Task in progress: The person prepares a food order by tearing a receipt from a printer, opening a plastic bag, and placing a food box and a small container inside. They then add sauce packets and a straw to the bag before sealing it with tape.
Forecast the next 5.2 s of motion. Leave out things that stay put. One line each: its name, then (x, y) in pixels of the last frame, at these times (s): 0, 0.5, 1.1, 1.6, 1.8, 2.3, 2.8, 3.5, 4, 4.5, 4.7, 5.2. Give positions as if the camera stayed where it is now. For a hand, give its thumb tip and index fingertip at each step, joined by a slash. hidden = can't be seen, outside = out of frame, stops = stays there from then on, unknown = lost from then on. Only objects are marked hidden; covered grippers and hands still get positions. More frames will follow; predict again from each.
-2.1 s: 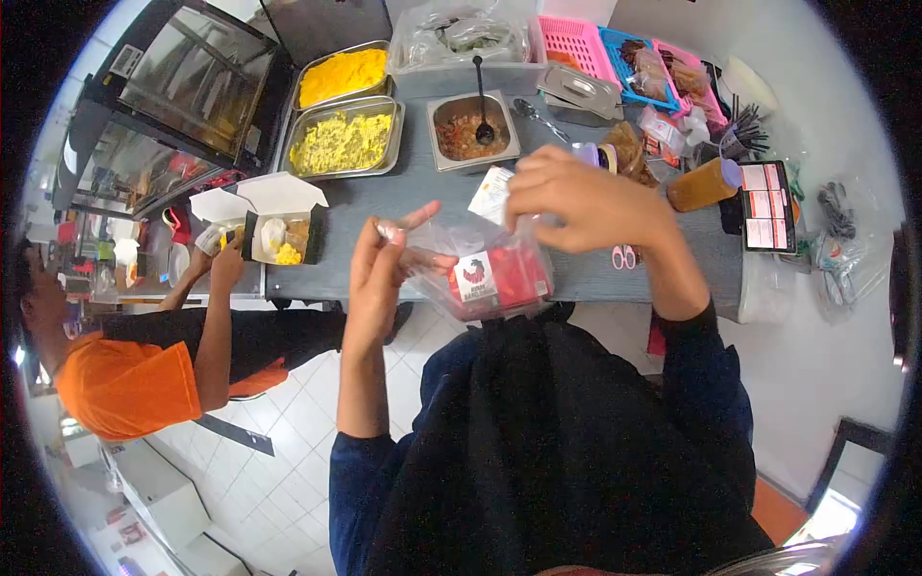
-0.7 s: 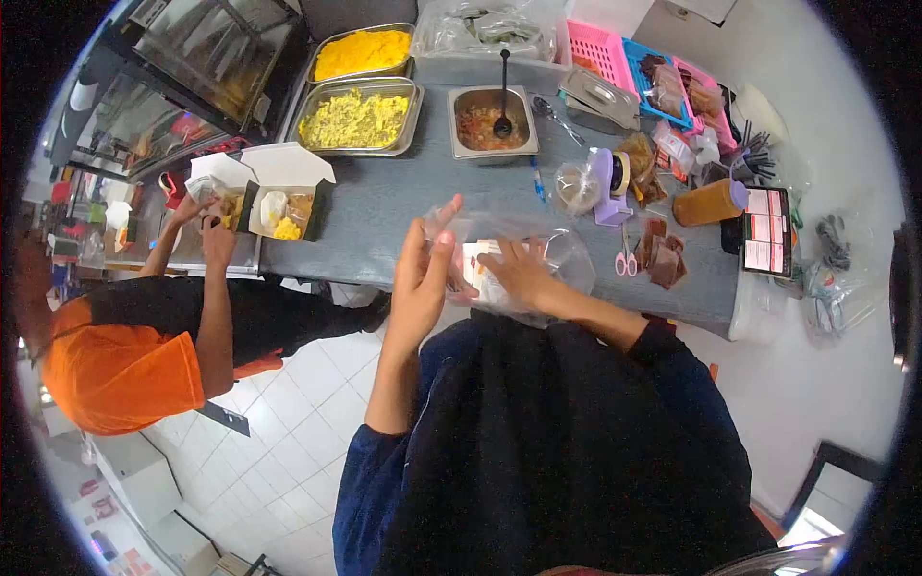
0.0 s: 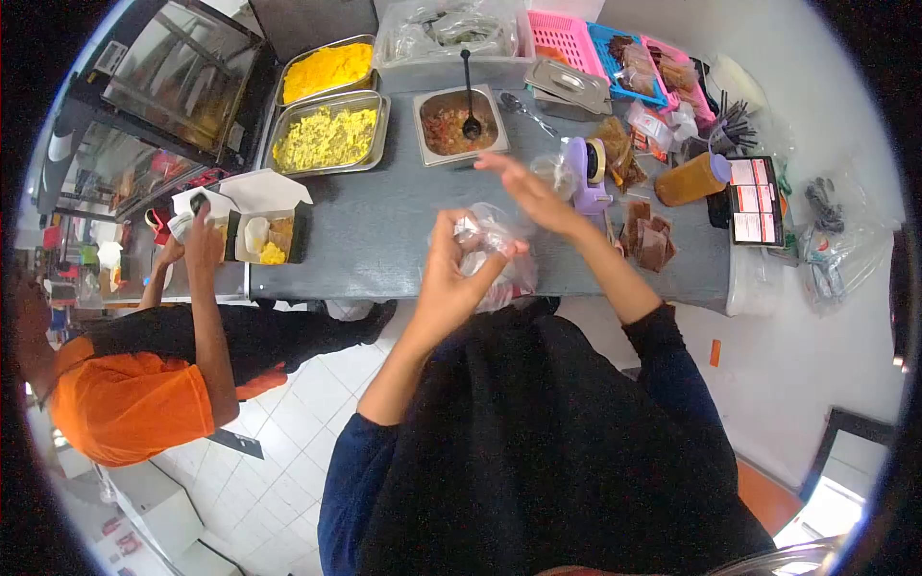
red food box: (493, 266) (488, 260) (508, 263) (523, 233) (504, 250) (478, 245) stops
clear plastic bag: (487, 252) (497, 270) (500, 265) (494, 219) (482, 240) (451, 237) stops
white paper receipt: (473, 270) (475, 259) (477, 228) (478, 195) (482, 227) (471, 251) stops
left hand: (510, 248)/(483, 224) (560, 343)/(561, 295) (528, 278)/(531, 230) (444, 162)/(462, 168) (448, 210)/(446, 199) (455, 237)/(459, 262) (456, 233)/(461, 256) (459, 232)/(461, 244) (461, 233)/(461, 245) (460, 231)/(465, 253) (460, 230)/(465, 253) (459, 235)/(460, 246)
right hand: (501, 186)/(480, 172) (483, 293)/(473, 252) (502, 273)/(504, 230) (532, 252)/(565, 182) (534, 235)/(518, 220) (554, 145)/(562, 147) (560, 147)/(567, 146) (555, 148)/(559, 143) (558, 140)/(561, 135) (559, 144)/(570, 138) (563, 143)/(573, 136) (545, 147)/(547, 144)

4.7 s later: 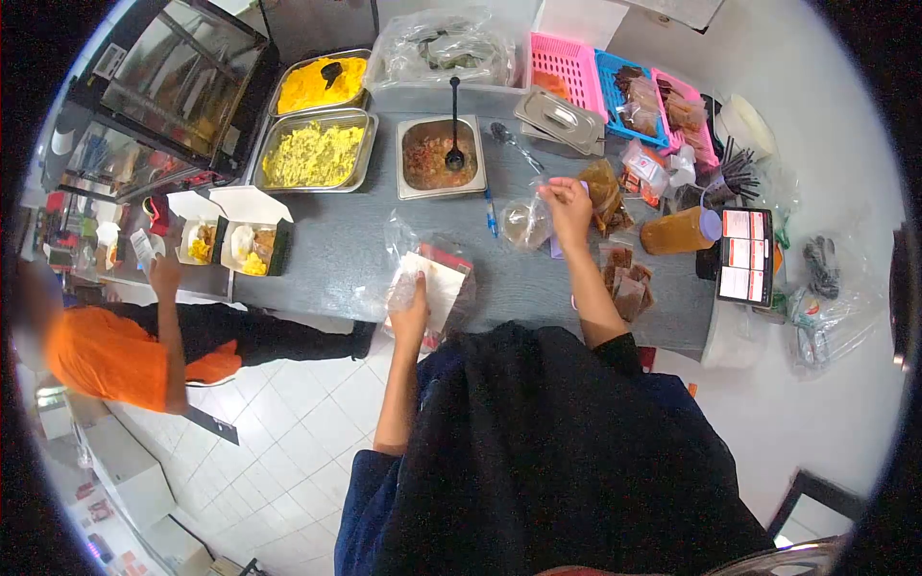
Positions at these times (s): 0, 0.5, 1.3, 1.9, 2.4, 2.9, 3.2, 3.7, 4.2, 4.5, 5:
clear plastic bag: (418, 276) (419, 276) (418, 275) (423, 278) (421, 279) (421, 277) (432, 278) (428, 286) (427, 287) (427, 287) (429, 302)
left hand: (421, 274)/(426, 295) (421, 277)/(423, 285) (422, 277)/(424, 289) (421, 277)/(425, 294) (424, 278)/(426, 291) (425, 278)/(420, 292) (432, 285)/(419, 281) (429, 289)/(417, 283) (430, 292)/(417, 289) (430, 294)/(417, 290) (436, 300)/(426, 278)
right hand: (540, 189)/(553, 181) (522, 191)/(525, 187) (527, 188)/(533, 183) (524, 231)/(514, 220) (524, 235)/(524, 229) (519, 229)/(522, 222) (531, 232)/(521, 216) (528, 253)/(520, 241) (522, 246)/(522, 233) (519, 230)/(525, 227) (515, 231)/(518, 226)

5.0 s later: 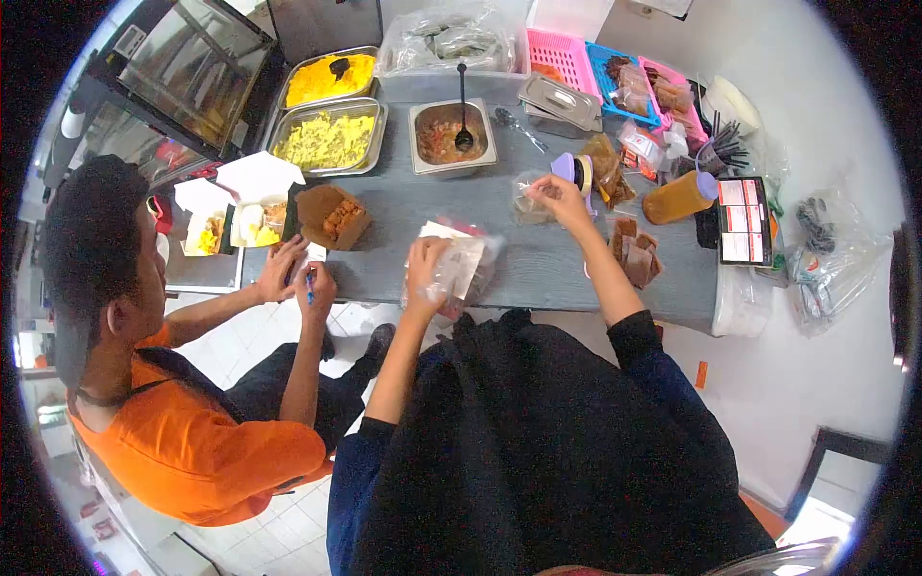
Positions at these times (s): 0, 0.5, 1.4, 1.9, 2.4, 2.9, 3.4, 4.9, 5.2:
clear plastic bag: (452, 264) (467, 251) (459, 246) (457, 243) (459, 239) (459, 241) (469, 238) (445, 253) (437, 259)
small clear lidded container: (532, 199) (510, 225) (505, 225) (506, 224) (505, 224) (508, 223) (511, 225) (504, 274) (497, 270)
left hand: (459, 262)/(449, 240) (497, 225)/(490, 219) (487, 222)/(488, 221) (483, 218)/(484, 218) (490, 221)/(491, 219) (480, 213)/(482, 213) (495, 216)/(493, 215) (418, 237)/(431, 245) (438, 260)/(436, 252)
right hand: (530, 195)/(532, 191) (507, 214)/(506, 212) (491, 229)/(492, 226) (494, 224)/(496, 219) (499, 219)/(499, 219) (497, 226)/(497, 222) (504, 217)/(505, 217) (516, 269)/(512, 229) (499, 265)/(514, 218)

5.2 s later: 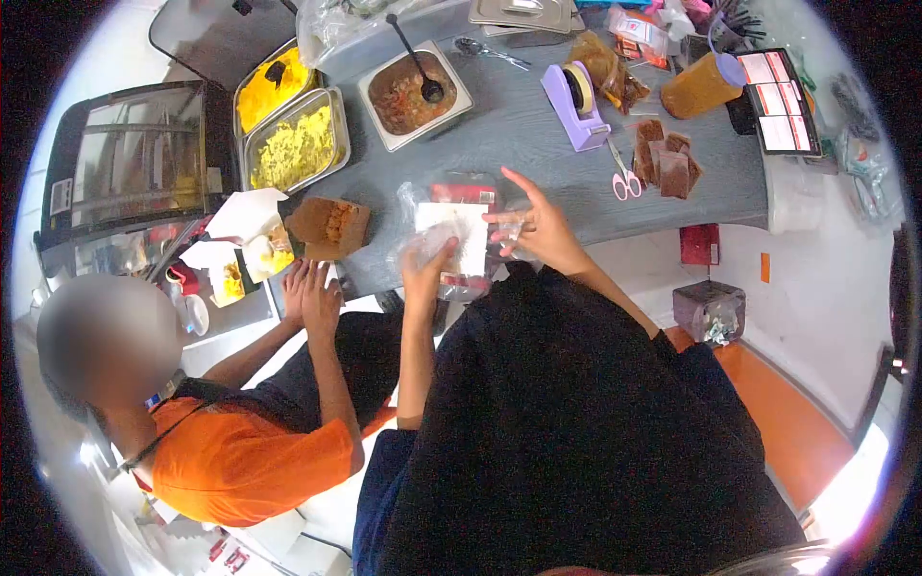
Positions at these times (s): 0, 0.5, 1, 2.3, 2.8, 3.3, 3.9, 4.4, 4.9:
red food box: (460, 233) (461, 235) (459, 232) (562, 218) (568, 218) (550, 224) stops
clear plastic bag: (441, 239) (436, 244) (445, 228) (527, 218) (527, 220) (519, 211) (533, 193) (517, 206) (513, 207)
white paper receipt: (452, 236) (446, 217) (447, 213) (528, 211) (534, 206) (504, 191) hidden hidden hidden
small clear lidded container: (510, 230) (516, 227) (542, 159) stops
left hand: (441, 241)/(438, 231) (438, 239)/(447, 238) (439, 234)/(442, 228) (517, 193)/(521, 193) (517, 197)/(520, 189) (527, 200)/(509, 197) (534, 211)/(520, 193) (515, 193)/(497, 212) (515, 189)/(501, 207)
right hand: (505, 234)/(506, 173) (469, 252)/(451, 195) (474, 262)/(450, 224) (721, 63)/(720, 64) (591, 157)/(592, 153) (534, 191)/(528, 189) (553, 192)/(538, 179) (556, 213)/(544, 208) (544, 227)/(533, 222)

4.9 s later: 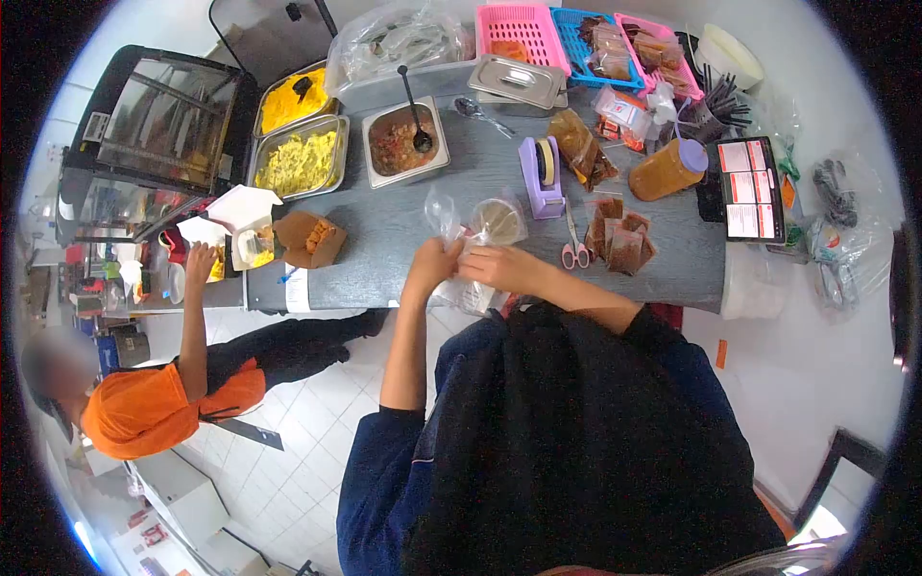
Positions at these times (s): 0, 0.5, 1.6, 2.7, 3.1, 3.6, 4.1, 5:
white paper receipt: hidden (462, 252) (467, 249) (468, 272) stops
left hand: (464, 241)/(451, 255) (482, 268)/(465, 261) (485, 265)/(483, 258) (537, 214)/(532, 202) (536, 206)/(545, 215) (537, 212)/(548, 215) (569, 234)/(564, 236) (570, 240)/(568, 240)
right hand: (477, 278)/(469, 272) (500, 269)/(493, 261) (499, 259)/(496, 253) (563, 217)/(565, 219) (571, 200)/(584, 187) (563, 233)/(575, 227) (721, 180)/(731, 171) (713, 199)/(729, 188)

